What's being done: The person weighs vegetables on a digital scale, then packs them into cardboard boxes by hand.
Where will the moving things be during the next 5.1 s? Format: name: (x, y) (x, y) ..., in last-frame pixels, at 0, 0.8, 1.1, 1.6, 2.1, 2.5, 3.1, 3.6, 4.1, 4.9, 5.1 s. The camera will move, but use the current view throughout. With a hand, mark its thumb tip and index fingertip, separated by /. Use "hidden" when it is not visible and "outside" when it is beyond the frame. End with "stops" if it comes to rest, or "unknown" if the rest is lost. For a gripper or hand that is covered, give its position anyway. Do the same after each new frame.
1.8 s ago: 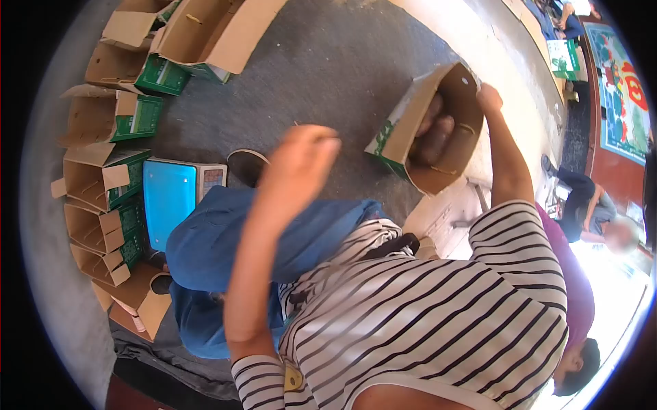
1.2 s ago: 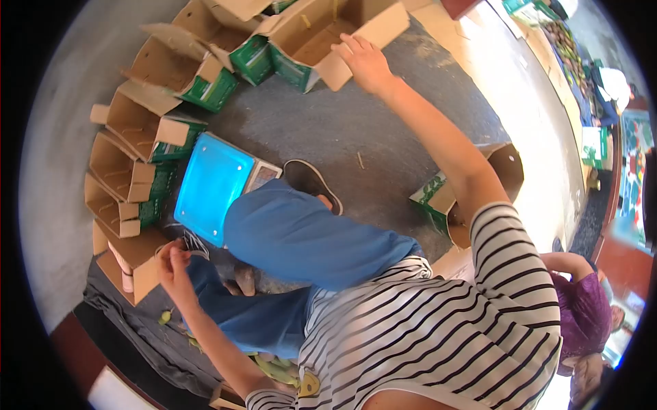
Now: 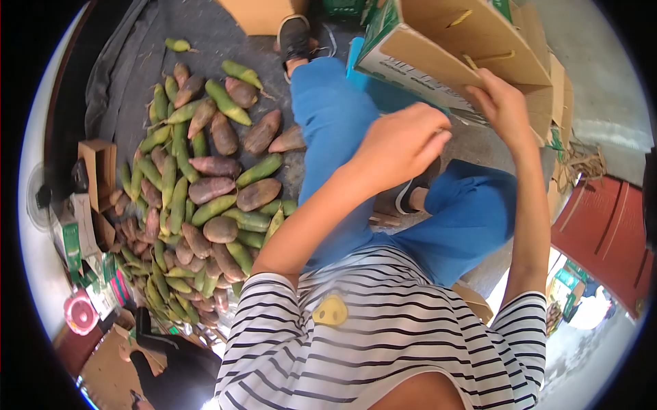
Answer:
green and brown cardboard box: (452, 56) (415, 60) (470, 66) (482, 83) (473, 83) (446, 85) (418, 57) (470, 64) (489, 83) stops
green and brown cardboard box: hidden hidden hidden hidden hidden hidden hidden hidden (534, 242) (534, 242) (521, 251)
brownish purple radish: (259, 194) (268, 194) (270, 190) (395, 42) (414, 91) stops
long green radish: hidden hidden hidden hidden hidden (231, 138) (235, 130) (243, 123) (405, 54) (390, 72) (390, 72)
left hand: (442, 139)/(443, 127) (265, 211)/(251, 187) (273, 193)/(272, 197) (422, 69)/(400, 28) (335, 31)/(328, 23) (278, 198)/(265, 188) (246, 143)/(226, 149) (251, 147)/(254, 147) (409, 68)/(412, 31) (412, 99)/(419, 86) (409, 100)/(417, 88)
right hand: (473, 90)/(476, 76) (436, 102)/(434, 90) (443, 106)/(441, 95) (447, 104)/(437, 96) (447, 104)/(436, 95) (441, 105)/(438, 94) (442, 106)/(435, 93) (447, 102)/(438, 96) (442, 103)/(435, 98) (517, 214)/(522, 219) (504, 230)/(504, 235)

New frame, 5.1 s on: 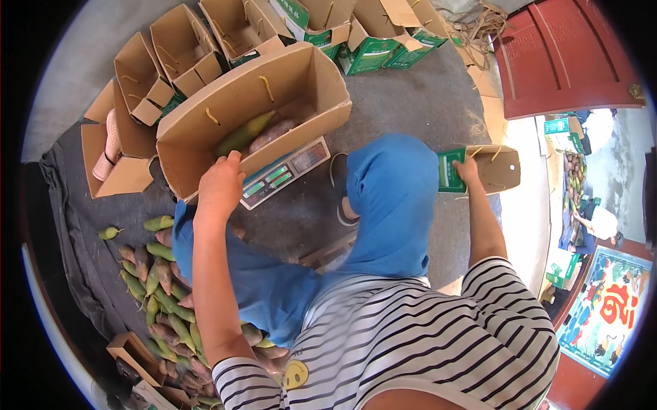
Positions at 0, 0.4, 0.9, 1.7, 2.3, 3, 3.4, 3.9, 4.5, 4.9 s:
green and brown cardboard box: (254, 119) (249, 120) (229, 141) (228, 140) (235, 128) (244, 133) (245, 141) (247, 144) (236, 130) (244, 127)
green and brown cardboard box: (478, 169) (429, 81) (413, 80) stops
yellowish green radish: hidden hidden hidden (264, 296) (198, 274) (274, 110) stops
brownish purple radish: (243, 337) (243, 337) (243, 337) (243, 337) (243, 337) (243, 337) (235, 340) (240, 336) (245, 336) (227, 307)
left hand: (239, 176)/(237, 160) (240, 175)/(237, 159) (233, 163)/(230, 154) (271, 293)/(265, 290) (174, 299)/(174, 298) (191, 271)/(185, 273) (241, 322)/(231, 329) (248, 325)/(236, 338) (238, 321)/(251, 332) (215, 311)/(225, 301)
right hand: (453, 158)/(457, 163) (421, 80)/(423, 73) (296, 86)/(287, 71) (262, 155)/(255, 147) (267, 152)/(263, 142) (272, 152)/(265, 142) (269, 150)/(261, 140) (268, 149)/(257, 137) (269, 150)/(264, 140) (272, 150)/(268, 143)

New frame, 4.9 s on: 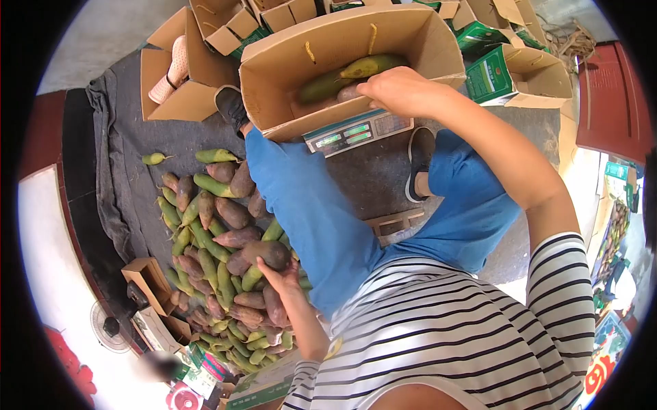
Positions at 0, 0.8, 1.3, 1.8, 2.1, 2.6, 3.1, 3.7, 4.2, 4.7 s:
green and brown cardboard box: (349, 72) (354, 73) (344, 91) (345, 91) (345, 86) (345, 72) (350, 69) (353, 66) (351, 92) (356, 96)
brownish purple radish: (267, 254) (324, 98) stops
purple radish: (275, 305) (275, 305) (275, 305) (271, 290) (287, 286) (286, 286) (243, 247) (367, 77) (391, 67) (391, 67)
left hand: (256, 257)/(268, 248) (263, 109)/(244, 92) (243, 275)/(234, 277) (283, 296)/(271, 303) (290, 279)/(283, 300) (282, 273)/(288, 287) (234, 262)/(236, 246) (352, 84)/(335, 40) (268, 242)/(258, 237) (297, 297)/(287, 288)
right hand: (376, 103)/(372, 95) (379, 104)/(376, 97) (374, 103)/(362, 90) (372, 102)/(363, 91) (375, 103)/(364, 90) (376, 106)/(372, 96) (377, 107)/(372, 97) (381, 106)/(374, 99) (377, 102)/(363, 91) (371, 102)/(358, 86)

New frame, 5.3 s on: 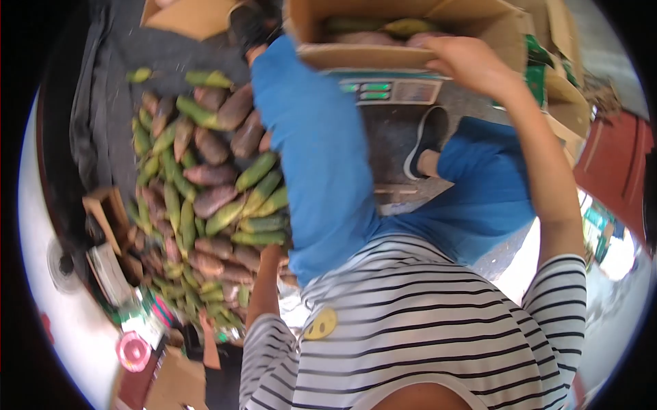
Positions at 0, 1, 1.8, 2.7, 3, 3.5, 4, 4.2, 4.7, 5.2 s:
green and brown cardboard box: (406, 34) (414, 26) (411, 47) (407, 35) (402, 35) (396, 35) (399, 26) (404, 22) (417, 23) (415, 30)
light green radish: (224, 216) (224, 216) (224, 216) (224, 216) (224, 216) (216, 220) (215, 222) (206, 208) outside (381, 37)
left hand: (288, 255)/(279, 248) (392, 37)/outside (297, 13)/(303, 6) (174, 130)/(175, 126) (242, 198)/(236, 194) (244, 208)/(243, 203) (219, 223)/(216, 218) (182, 215)/(179, 211) outside (403, 33)/(383, 16)
right hand: (433, 62)/(426, 47) (435, 67)/(436, 56) (427, 56)/(435, 42) (426, 65)/(422, 48) (424, 64)/(415, 44) (424, 64)/(412, 42) (424, 65)/(416, 47) (425, 65)/(421, 48) (430, 72)/(430, 56) (429, 70)/(432, 54)

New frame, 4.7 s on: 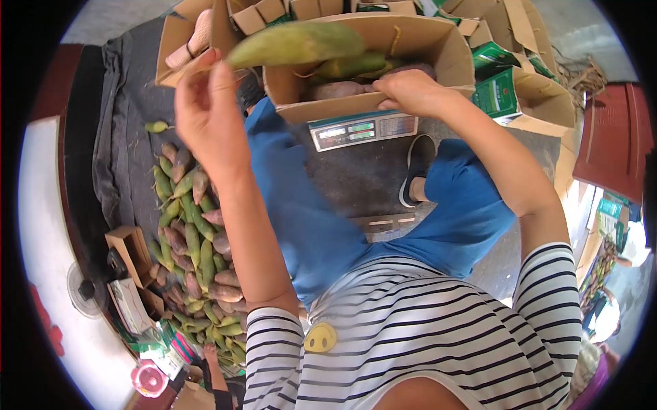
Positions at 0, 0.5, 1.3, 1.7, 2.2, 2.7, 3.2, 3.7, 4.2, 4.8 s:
green and brown cardboard box: (370, 67) (369, 72) (369, 72) (357, 70) (462, 104) (514, 254) (508, 293) (496, 286) stops
green and brown cardboard box: (524, 100) (524, 100) (524, 100) (524, 100) (524, 100) (524, 100) (524, 100) (524, 100) (531, 106) (508, 136)
light green radish: (298, 44) (346, 85) (337, 77) (337, 77) (337, 77) hidden hidden hidden hidden hidden
left hand: (214, 68)/(208, 58) (348, 81)/(333, 70) (356, 103)/(356, 96) (361, 101)/(359, 92) (455, 138)/(456, 138) (534, 251)/(535, 243) (446, 106)/(451, 93) (359, 116)/(360, 99) (365, 134)/(365, 119) (359, 139)/(352, 127)
right hand: (384, 107)/(384, 92) (383, 106)/(385, 90) (391, 25)/(387, 5) (386, 35)/(390, 24) (506, 101)/(514, 96) (510, 273)/(510, 279) (495, 319)/(489, 326) (546, 267)/(550, 261) (527, 127)/(528, 124) (515, 174)/(518, 168)

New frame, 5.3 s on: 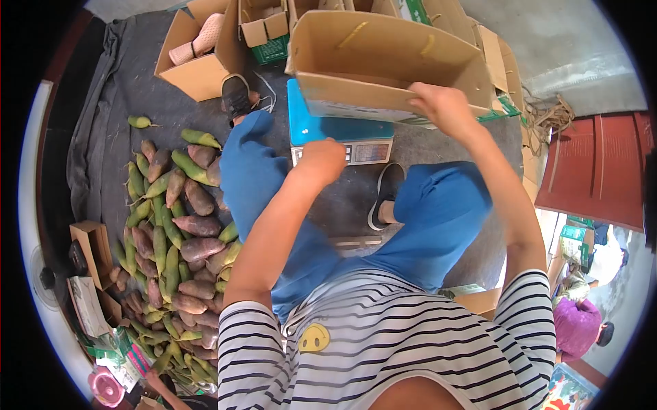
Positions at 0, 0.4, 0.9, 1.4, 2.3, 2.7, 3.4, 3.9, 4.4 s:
green and brown cardboard box: (390, 70) (342, 82) (333, 85) (332, 84) (338, 82) (345, 86) (361, 85) (356, 87) (340, 95)
reddish brown radish: (189, 303) (189, 303) (189, 303) (183, 302) (192, 299) (205, 178) (290, 123) (333, 101) (333, 101)
left hand: (341, 164)/(334, 155) (341, 166)/(333, 159) (222, 207)/(213, 198) (202, 303)/(196, 313) (185, 293)/(188, 294) (202, 208)/(192, 184) (324, 104)/(309, 83) (223, 171)/(223, 171) (253, 252)/(243, 248)
right hand: (414, 102)/(419, 96) (368, 111)/(369, 104) (360, 113)/(350, 95) (364, 112)/(356, 100) (364, 113)/(362, 105) (369, 116)/(364, 111) (366, 115)/(360, 113) (369, 119)/(369, 116) (367, 118)/(365, 111)

